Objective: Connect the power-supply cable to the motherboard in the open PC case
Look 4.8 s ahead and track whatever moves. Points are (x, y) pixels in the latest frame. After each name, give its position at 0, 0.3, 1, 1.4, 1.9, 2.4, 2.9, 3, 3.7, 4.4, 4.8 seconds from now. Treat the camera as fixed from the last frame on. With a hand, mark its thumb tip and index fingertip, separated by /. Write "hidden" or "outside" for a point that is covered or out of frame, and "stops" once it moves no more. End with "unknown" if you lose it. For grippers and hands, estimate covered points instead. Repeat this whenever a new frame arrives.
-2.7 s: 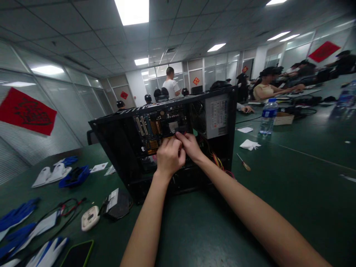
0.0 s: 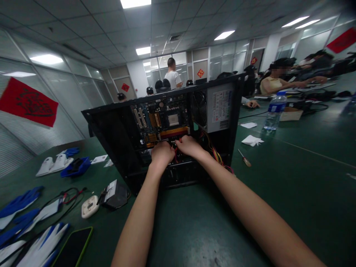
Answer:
black power connector with multicolored wire bundle: (175, 145) (175, 144) (176, 147) (176, 146) (176, 146) (178, 145) (175, 149) (175, 149) (174, 153) stops
smartphone in a green case: (73, 247) (73, 247) (73, 247) (73, 247) (73, 247) (73, 247) (73, 247) (73, 247) outside outside outside
left hand: (173, 148)/(170, 151) (174, 146)/(172, 151) (175, 147)/(174, 151) (175, 148)/(174, 150) (174, 147)/(174, 151) (174, 147)/(172, 151) (101, 255)/(97, 231) outside/(60, 251) outside outside outside/(46, 264)
right hand: (175, 141)/(178, 147) (176, 140)/(178, 146) (178, 144)/(175, 147) (178, 144)/(177, 147) (176, 145)/(175, 147) (176, 143)/(175, 145) (173, 144)/(180, 149) (174, 146)/(180, 150) (172, 151)/(176, 156) stops

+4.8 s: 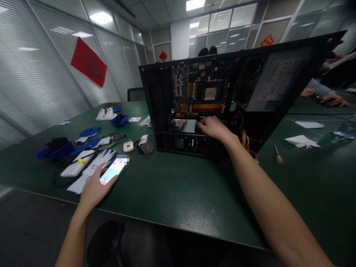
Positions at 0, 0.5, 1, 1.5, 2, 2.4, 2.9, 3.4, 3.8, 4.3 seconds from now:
smartphone in a green case: (113, 171) (116, 169) (116, 168) (116, 169) (116, 168) (116, 169) (116, 168) (118, 167) (119, 167) (117, 159)
left hand: (116, 174)/(105, 163) (118, 173)/(109, 164) (118, 173)/(110, 164) (118, 173)/(111, 164) (119, 173)/(111, 165) (118, 173)/(111, 164) (119, 173)/(109, 163) (122, 170)/(108, 163) (122, 169)/(110, 163) (142, 164)/(141, 155)
right hand: (197, 123)/(199, 129) (197, 123)/(200, 129) (197, 123)/(200, 129) (197, 123)/(199, 129) (197, 123)/(200, 129) (197, 123)/(199, 129) (197, 123)/(200, 129) (197, 123)/(199, 130) (197, 123)/(199, 130) (200, 116)/(201, 124)

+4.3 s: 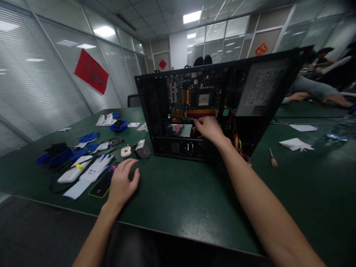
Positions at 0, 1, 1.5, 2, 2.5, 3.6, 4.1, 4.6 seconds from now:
black power connector with multicolored wire bundle: (195, 125) (194, 123) (196, 123) (196, 122) (195, 121) (200, 132) (196, 120) (174, 116)
left hand: (138, 169)/(137, 160) (193, 128)/(194, 128) (194, 128)/(196, 130) (195, 127)/(197, 130) (195, 127)/(196, 129) (195, 130)/(195, 134) (195, 121)/(196, 125) (183, 121)/(184, 123)
right hand: (195, 121)/(197, 128) (194, 118)/(195, 127) (195, 118)/(195, 128) (196, 118)/(195, 127) (196, 117)/(195, 126) (201, 138)/(202, 138) (198, 99)/(196, 112) (185, 110)/(188, 122)

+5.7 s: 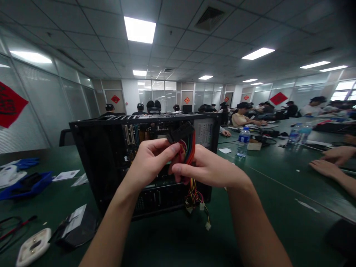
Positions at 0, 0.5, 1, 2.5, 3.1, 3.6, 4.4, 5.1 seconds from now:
black power connector with multicolored wire bundle: (180, 133) (194, 145) (200, 149) (182, 136) (177, 141) (164, 152) (160, 156) (159, 157)
left hand: (183, 145)/(179, 159) (195, 156)/(194, 168) (195, 160)/(200, 167) (175, 146)/(171, 169) (179, 157)/(173, 178) (168, 174)/(155, 153) (164, 176)/(157, 144) (171, 183)/(166, 153)
right hand: (170, 174)/(179, 182) (167, 177)/(174, 189) (171, 186)/(177, 201) (181, 139)/(176, 141) (180, 139)/(176, 122) (170, 157)/(156, 130) (161, 171)/(150, 129) (159, 171)/(148, 133)

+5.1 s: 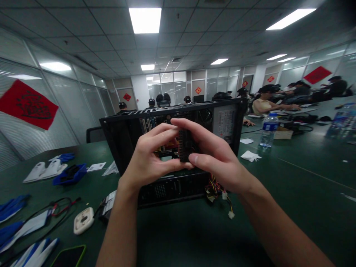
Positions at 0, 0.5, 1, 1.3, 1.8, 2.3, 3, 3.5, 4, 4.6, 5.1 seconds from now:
black power connector with multicolored wire bundle: (184, 145) (185, 145) (200, 147) (216, 150) (234, 164) (220, 157) (214, 160) (212, 161) (214, 160) (214, 160) (234, 161)
left hand: (197, 169)/(189, 141) (197, 169)/(190, 136) (215, 171)/(210, 137) (221, 169)/(220, 138) (239, 185)/(232, 148) (223, 174)/(212, 156) (220, 179)/(212, 159) (214, 177)/(211, 160) (213, 175)/(208, 162) (212, 176)/(214, 159) (235, 179)/(229, 140)
right hand: (186, 157)/(171, 121) (188, 159)/(171, 122) (206, 152)/(181, 119) (227, 160)/(191, 120) (261, 190)/(224, 142) (243, 179)/(206, 139) (234, 183)/(205, 144) (225, 185)/(203, 148) (228, 183)/(200, 146) (222, 182)/(207, 148) (250, 175)/(226, 140)

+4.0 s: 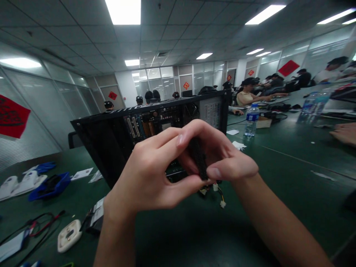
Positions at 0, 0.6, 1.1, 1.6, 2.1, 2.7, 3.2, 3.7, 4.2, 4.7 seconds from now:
black power connector with multicolored wire bundle: (199, 158) (200, 158) (219, 157) (221, 158) (211, 151) (201, 148) (191, 151) (189, 148) (183, 138) (179, 133)
left hand: (201, 173)/(194, 160) (199, 174)/(200, 156) (223, 175)/(214, 135) (230, 181)/(222, 137) (222, 175)/(212, 131) (212, 173)/(202, 139) (199, 178)/(192, 149) (199, 172)/(195, 134) (193, 157)/(190, 126) (191, 153)/(189, 122)
right hand: (214, 183)/(183, 145) (208, 182)/(190, 146) (236, 172)/(209, 136) (247, 180)/(217, 141) (233, 173)/(203, 134) (210, 168)/(185, 136) (194, 171)/(167, 135) (198, 162)/(174, 121) (188, 150)/(177, 148) (183, 144)/(172, 139)

